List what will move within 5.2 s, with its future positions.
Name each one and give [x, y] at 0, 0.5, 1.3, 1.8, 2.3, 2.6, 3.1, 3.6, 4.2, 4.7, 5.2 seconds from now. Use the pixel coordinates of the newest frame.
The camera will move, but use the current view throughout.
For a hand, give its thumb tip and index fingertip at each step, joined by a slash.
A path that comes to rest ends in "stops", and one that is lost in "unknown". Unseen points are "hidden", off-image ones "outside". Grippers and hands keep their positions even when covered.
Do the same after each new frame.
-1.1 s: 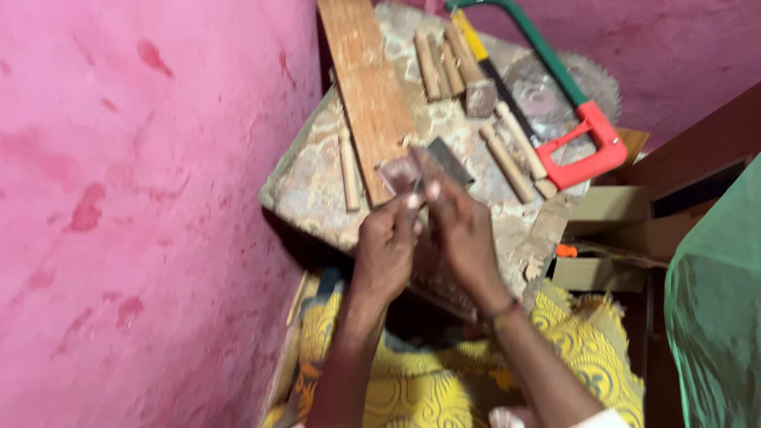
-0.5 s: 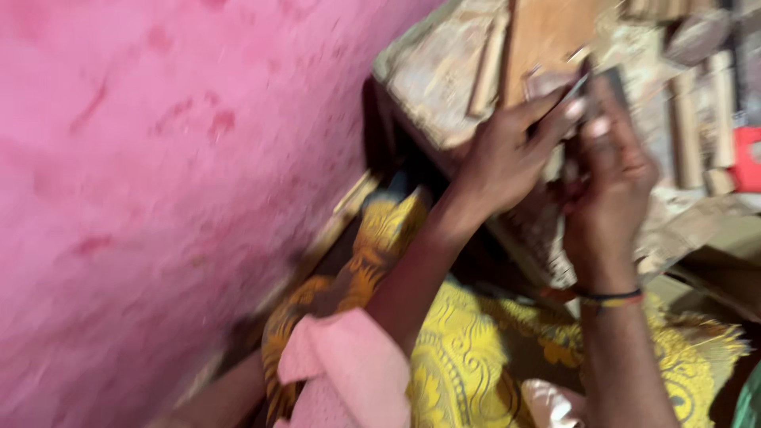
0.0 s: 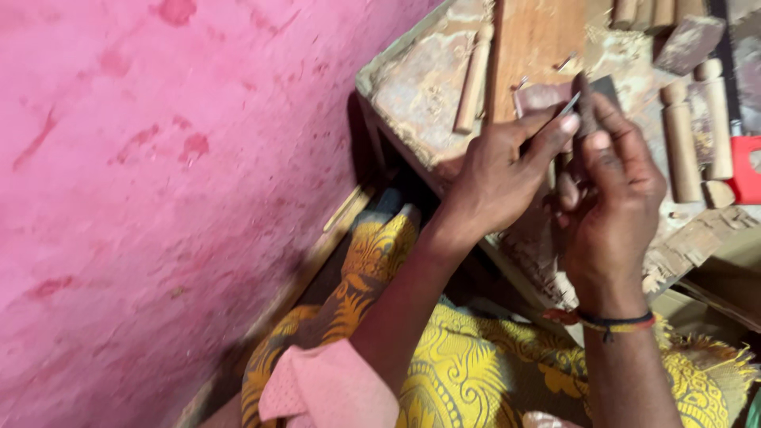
flat chisel with wooden handle: [570, 107] [570, 111] [564, 116] [560, 118] [556, 124] [551, 131] [549, 124] [558, 124] [556, 115] [555, 114] [545, 113]
dark brown sharpening stone: [587, 117] [588, 119] hidden hidden hidden hidden hidden [634, 99] [573, 109] [571, 104] [572, 113]
left hand: [574, 124]/[580, 106] [572, 122]/[581, 152] [565, 131]/[567, 126] [560, 132]/[560, 121] [557, 135]/[556, 125] [552, 141]/[550, 128] [548, 136]/[546, 130] [557, 137]/[561, 134] [556, 127]/[562, 138] [553, 127]/[555, 133] [541, 125]/[545, 124]
right hand: [595, 136]/[590, 101] [600, 138]/[593, 106] [562, 145]/[580, 101] [491, 136]/[498, 95] [435, 96]/[441, 59] [446, 94]/[454, 57] [632, 97]/[643, 65] [647, 125]/[642, 98] [578, 135]/[576, 93] [574, 126]/[574, 84] [585, 130]/[585, 90]

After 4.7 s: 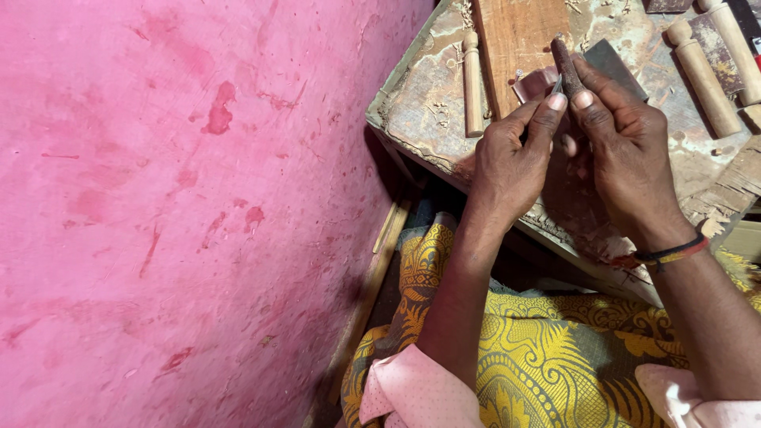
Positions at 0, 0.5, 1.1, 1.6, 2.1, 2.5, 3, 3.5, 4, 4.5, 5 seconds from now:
flat chisel with wooden handle: [558, 88] [548, 90] [548, 87] [546, 87] [539, 88] [541, 85] [427, 132] [281, 178] [456, 142] [488, 81] [536, 106]
dark brown sharpening stone: [570, 76] [575, 83] [759, 60] [704, 44] [663, 53] [640, 74] [640, 87] outside [658, 20] [622, 53] [585, 76]
left hand: [558, 102]/[564, 104] [546, 103]/[552, 98] [546, 103]/[547, 93] [548, 99]/[550, 91] [541, 98]/[550, 93] [547, 94]/[546, 81] [392, 49]/[432, 20] [105, 54]/outside [403, 45]/[465, 11] [471, 54]/[503, 58] [523, 94]/[547, 100]
right hand: [578, 96]/[567, 56] [590, 96]/[580, 58] outside/[751, 79] [728, 54]/[676, 60] [683, 59]/[657, 38] [653, 82]/[625, 64] [641, 104]/[613, 86] [542, 5]/outside [683, 42]/[628, 25] [632, 71]/[608, 69] [596, 98]/[586, 58]

